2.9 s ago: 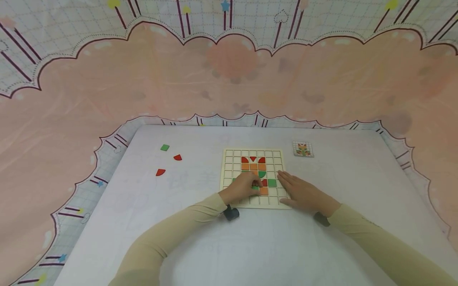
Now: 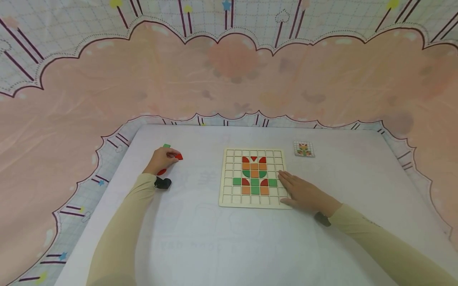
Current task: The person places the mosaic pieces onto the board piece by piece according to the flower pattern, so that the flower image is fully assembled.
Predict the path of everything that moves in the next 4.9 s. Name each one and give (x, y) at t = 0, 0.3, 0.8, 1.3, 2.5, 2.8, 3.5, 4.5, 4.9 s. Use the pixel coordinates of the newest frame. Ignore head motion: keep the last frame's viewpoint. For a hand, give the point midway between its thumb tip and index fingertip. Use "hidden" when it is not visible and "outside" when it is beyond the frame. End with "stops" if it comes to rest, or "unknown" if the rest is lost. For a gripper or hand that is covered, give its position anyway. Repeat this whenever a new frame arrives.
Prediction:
red quarter-circle mosaic piece: (179, 156) (179, 157) (179, 157) (199, 163) (237, 193) stops
left hand: (174, 157) (174, 157) (175, 158) (194, 163) (233, 191) (232, 192) (233, 190) (231, 189) (212, 177)

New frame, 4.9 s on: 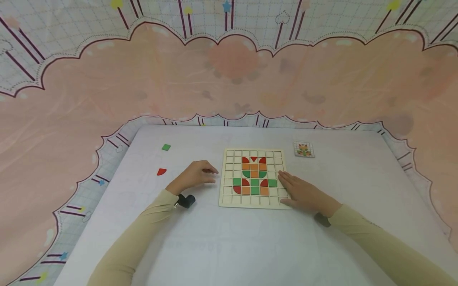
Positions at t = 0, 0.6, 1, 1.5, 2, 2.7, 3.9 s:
red quarter-circle mosaic piece: (162, 172) (162, 171) (162, 171) (162, 171) (162, 170) (178, 167) (244, 177)
left hand: (212, 178) (169, 167) (159, 172) (157, 172) (157, 172) (173, 169) (240, 179)

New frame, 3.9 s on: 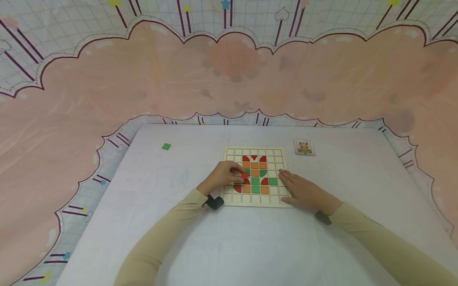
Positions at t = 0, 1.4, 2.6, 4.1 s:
red quarter-circle mosaic piece: (244, 176) (273, 189) stops
left hand: (240, 177) (270, 192) (264, 189) (183, 146)

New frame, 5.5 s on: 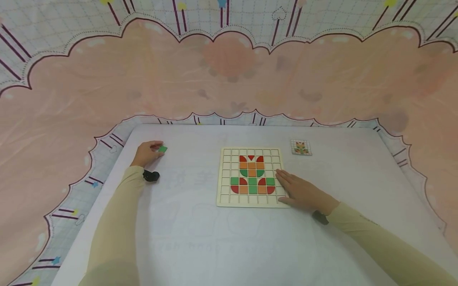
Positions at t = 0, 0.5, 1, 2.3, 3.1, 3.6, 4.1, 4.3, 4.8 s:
green square mosaic piece: (162, 149) (164, 152) (164, 153) (204, 163) (240, 184) (250, 193) (253, 197) stops
left hand: (159, 148) (159, 152) (158, 153) (199, 163) (235, 185) (245, 194) (247, 198) stops

